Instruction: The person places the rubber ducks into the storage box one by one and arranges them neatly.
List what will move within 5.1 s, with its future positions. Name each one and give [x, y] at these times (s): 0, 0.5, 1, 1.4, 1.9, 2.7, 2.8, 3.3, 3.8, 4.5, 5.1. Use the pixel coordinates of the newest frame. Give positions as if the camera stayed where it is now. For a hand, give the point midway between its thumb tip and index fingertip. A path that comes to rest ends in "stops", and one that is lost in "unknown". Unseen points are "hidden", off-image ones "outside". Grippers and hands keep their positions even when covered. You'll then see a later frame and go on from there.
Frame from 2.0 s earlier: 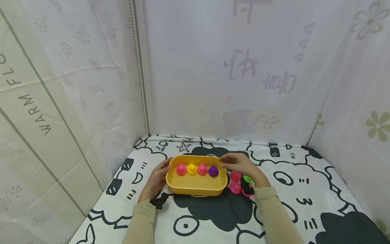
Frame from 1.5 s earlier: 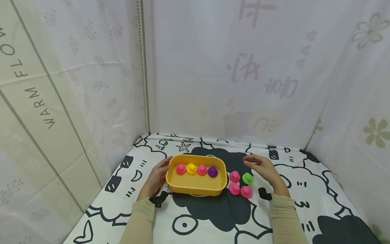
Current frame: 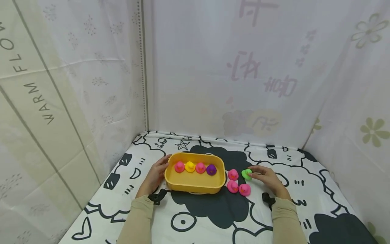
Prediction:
green rubber duck: [246, 174] [248, 171] [249, 170] [248, 168] [242, 162] [210, 163] [205, 163] [187, 165] [181, 177] [179, 180] [179, 180]
right hand: [245, 173] [247, 170] [248, 169] [247, 167] [241, 161] [207, 162] [202, 162] [181, 164] [174, 177] [173, 181] [180, 172]

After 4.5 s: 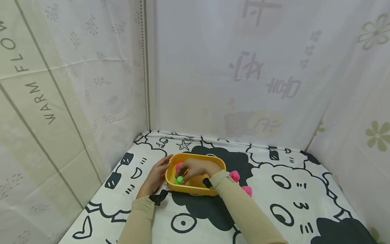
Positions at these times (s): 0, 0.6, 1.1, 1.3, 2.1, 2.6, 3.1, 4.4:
right hand: [174, 182] [180, 173] [196, 166] [202, 166] [240, 174] [236, 178] [234, 176] [231, 175]

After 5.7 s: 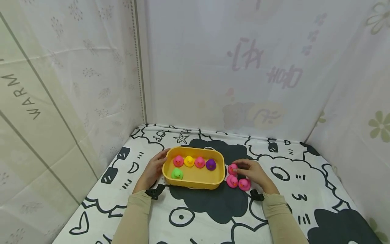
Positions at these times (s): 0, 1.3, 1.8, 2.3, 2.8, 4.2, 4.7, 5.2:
pink rubber duck: [232, 169] [235, 164] [231, 161] [222, 157] [209, 155] [189, 174] stops
right hand: [230, 168] [232, 164] [227, 159] [218, 156] [204, 155] [184, 174] stops

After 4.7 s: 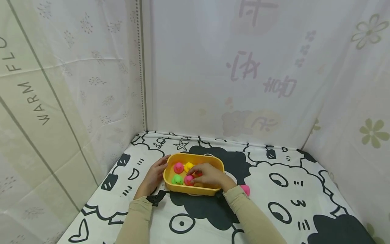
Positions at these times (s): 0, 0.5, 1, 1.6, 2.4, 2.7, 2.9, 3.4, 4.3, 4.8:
right hand: [184, 180] [184, 178] [183, 176] [194, 170] [227, 172] [237, 177] [240, 182] [239, 189] [240, 185] [240, 184]

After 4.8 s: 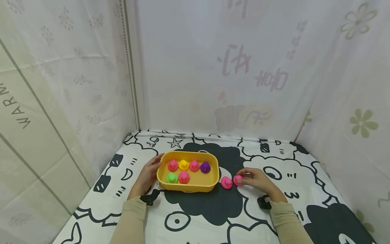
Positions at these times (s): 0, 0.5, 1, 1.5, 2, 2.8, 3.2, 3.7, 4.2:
pink rubber duck: [238, 180] [238, 180] [240, 178] [239, 176] [238, 175] [233, 172] [221, 164] [205, 169] [200, 173]
right hand: [234, 180] [234, 179] [235, 176] [235, 175] [235, 174] [230, 171] [217, 164] [200, 167] [194, 171]

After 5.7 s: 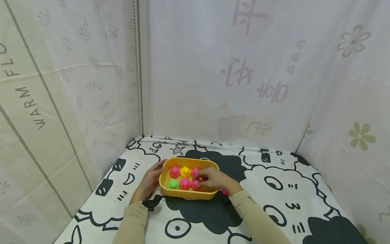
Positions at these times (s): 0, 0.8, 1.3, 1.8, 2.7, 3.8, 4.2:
right hand: [190, 185] [191, 184] [191, 179] [205, 176] [228, 181] [222, 189] [224, 188]

